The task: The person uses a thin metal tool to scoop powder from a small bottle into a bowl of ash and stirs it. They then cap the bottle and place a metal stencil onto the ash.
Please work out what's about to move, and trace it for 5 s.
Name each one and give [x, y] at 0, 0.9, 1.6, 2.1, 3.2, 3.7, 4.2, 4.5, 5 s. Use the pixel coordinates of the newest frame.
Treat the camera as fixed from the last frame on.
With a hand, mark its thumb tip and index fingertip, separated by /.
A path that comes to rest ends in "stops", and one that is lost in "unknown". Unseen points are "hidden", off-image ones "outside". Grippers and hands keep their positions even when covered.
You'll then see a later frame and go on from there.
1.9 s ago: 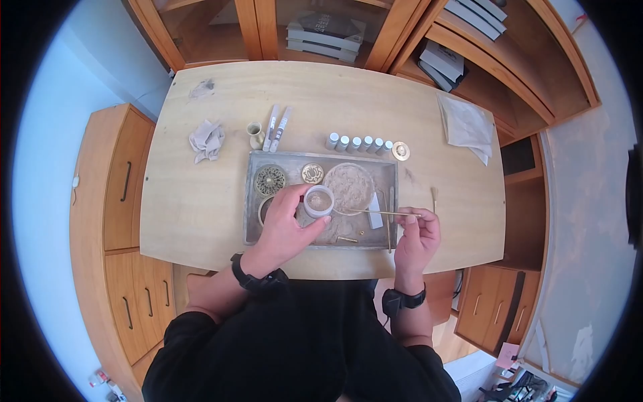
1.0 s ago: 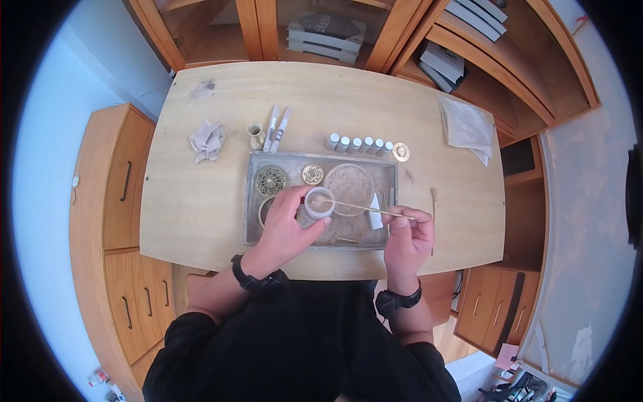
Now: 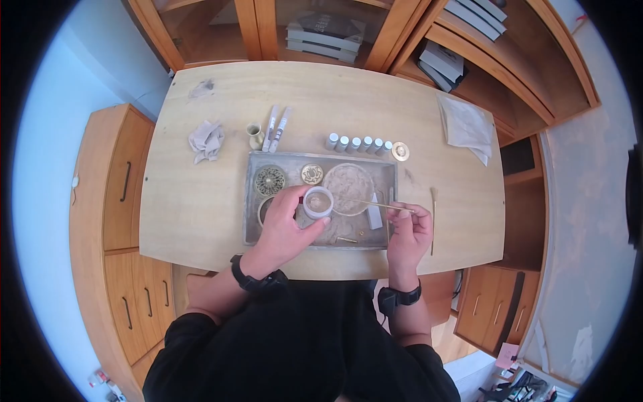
right hand: [404, 210]/[405, 206] [404, 220]/[411, 213] [411, 214]/[413, 210] [423, 210]/[425, 205] [410, 210]/[411, 205] [415, 210]/[416, 205] [407, 213]/[411, 207] [408, 217]/[413, 211] [417, 214]/[419, 208]

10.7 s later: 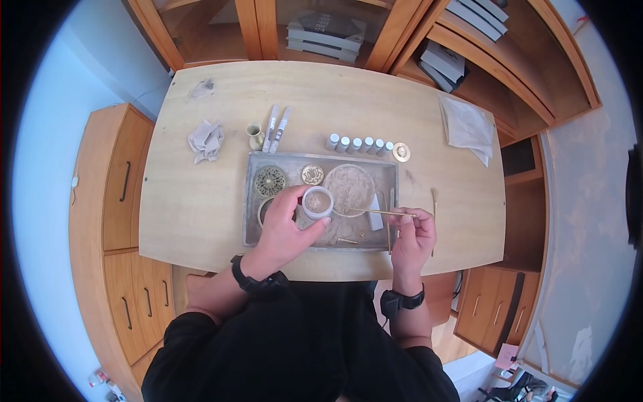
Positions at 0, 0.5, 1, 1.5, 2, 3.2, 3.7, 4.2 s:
thin brass incense spoon: [380, 212] [391, 203] [370, 212] [383, 201] [380, 209] [391, 211] [379, 212] [387, 205]
right hand: [406, 215]/[407, 210] [424, 211]/[424, 207] [406, 220]/[411, 214] [409, 210]/[411, 204] [407, 212]/[407, 208] [419, 217]/[420, 212] [406, 214]/[406, 210] [418, 211]/[419, 207]

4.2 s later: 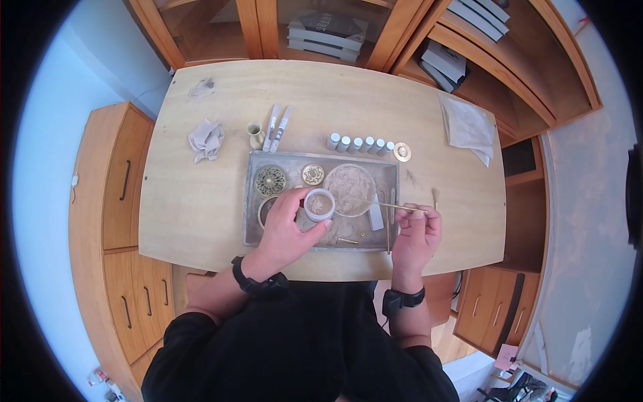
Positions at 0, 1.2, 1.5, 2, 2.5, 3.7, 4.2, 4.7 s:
thin brass incense spoon: [388, 205] [384, 214] [379, 209] [393, 206] [374, 214] [399, 204] [369, 212] [396, 203]
right hand: [419, 212]/[420, 208] [413, 217]/[414, 212] [406, 212]/[405, 209] [428, 215]/[429, 210] [411, 225]/[416, 219] [433, 215]/[433, 208] [402, 222]/[407, 214] [425, 218]/[429, 210]

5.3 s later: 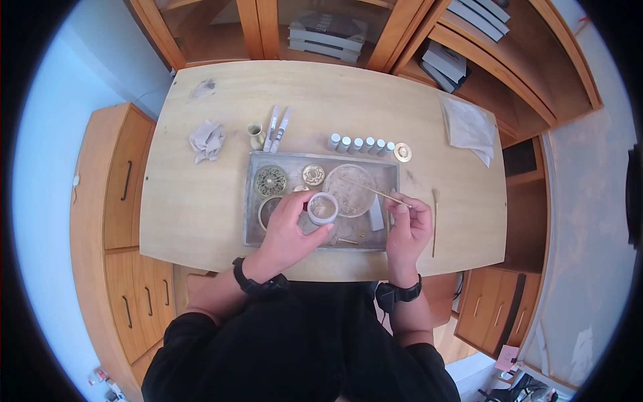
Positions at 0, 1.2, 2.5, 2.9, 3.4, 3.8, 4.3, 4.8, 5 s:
thin brass incense spoon: [379, 193] [386, 206] [381, 209] [391, 202] [371, 212] [395, 196] [394, 198] [396, 203] [386, 209]
right hand: [402, 204]/[403, 198] [423, 214]/[424, 209] [407, 212]/[407, 207] [423, 210]/[424, 206] [407, 223]/[412, 218] [424, 209]/[428, 204] [418, 206]/[417, 201] [429, 213]/[430, 209] [422, 217]/[424, 212]

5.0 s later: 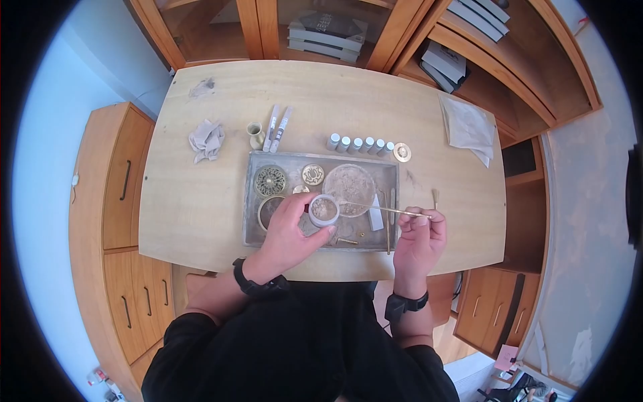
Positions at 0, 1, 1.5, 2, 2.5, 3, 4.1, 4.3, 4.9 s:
thin brass incense spoon: [386, 209] [372, 220] [394, 205] [394, 203] [380, 213] [397, 208] [391, 205] [388, 209] [376, 215]
right hand: [421, 217]/[424, 212] [403, 237]/[409, 232] [421, 216]/[422, 209] [425, 212]/[425, 208] [417, 221]/[421, 215] [427, 220]/[430, 213] [425, 213]/[426, 208] [426, 219]/[428, 212] [413, 229]/[418, 224]

